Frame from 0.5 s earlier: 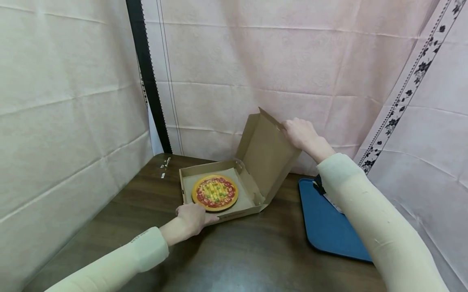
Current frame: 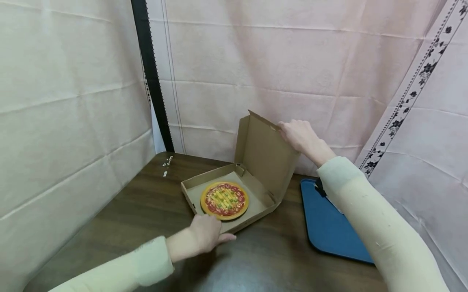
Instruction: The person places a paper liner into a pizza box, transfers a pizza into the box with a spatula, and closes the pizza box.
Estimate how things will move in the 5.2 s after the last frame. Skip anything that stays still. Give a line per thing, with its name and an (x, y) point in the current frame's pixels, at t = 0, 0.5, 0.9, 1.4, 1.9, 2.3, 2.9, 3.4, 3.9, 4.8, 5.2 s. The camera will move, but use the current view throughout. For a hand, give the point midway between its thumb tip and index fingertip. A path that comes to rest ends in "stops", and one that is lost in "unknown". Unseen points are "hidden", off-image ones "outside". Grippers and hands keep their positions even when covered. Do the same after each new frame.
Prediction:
cardboard pizza box: (241, 182) (243, 182) (244, 183) (242, 182) (245, 182) (250, 182) (254, 183) stops
left hand: (221, 234) (196, 180) (195, 185) (196, 188) (204, 195) (215, 205) (231, 210) (224, 198) unknown
right hand: (278, 130) (277, 132) (275, 132) (272, 129) (267, 126) (270, 127) (275, 130) stops

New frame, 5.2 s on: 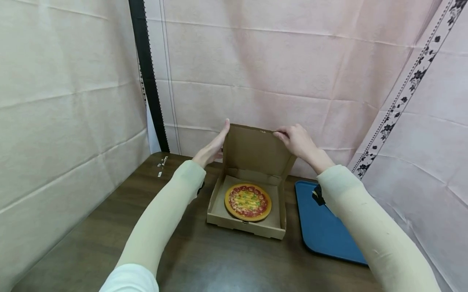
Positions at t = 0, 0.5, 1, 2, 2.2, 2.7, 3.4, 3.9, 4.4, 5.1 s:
cardboard pizza box: (251, 183) (251, 184) (252, 183) (250, 196) (251, 195) (254, 192) stops
left hand: (226, 124) (228, 123) (229, 123) (227, 163) (228, 163) (232, 164) (233, 181) (231, 189) (231, 190) (249, 170)
right hand: (273, 133) (291, 132) (290, 134) (284, 171) (285, 172) (287, 171) (284, 189) (282, 198) (281, 201) (268, 177)

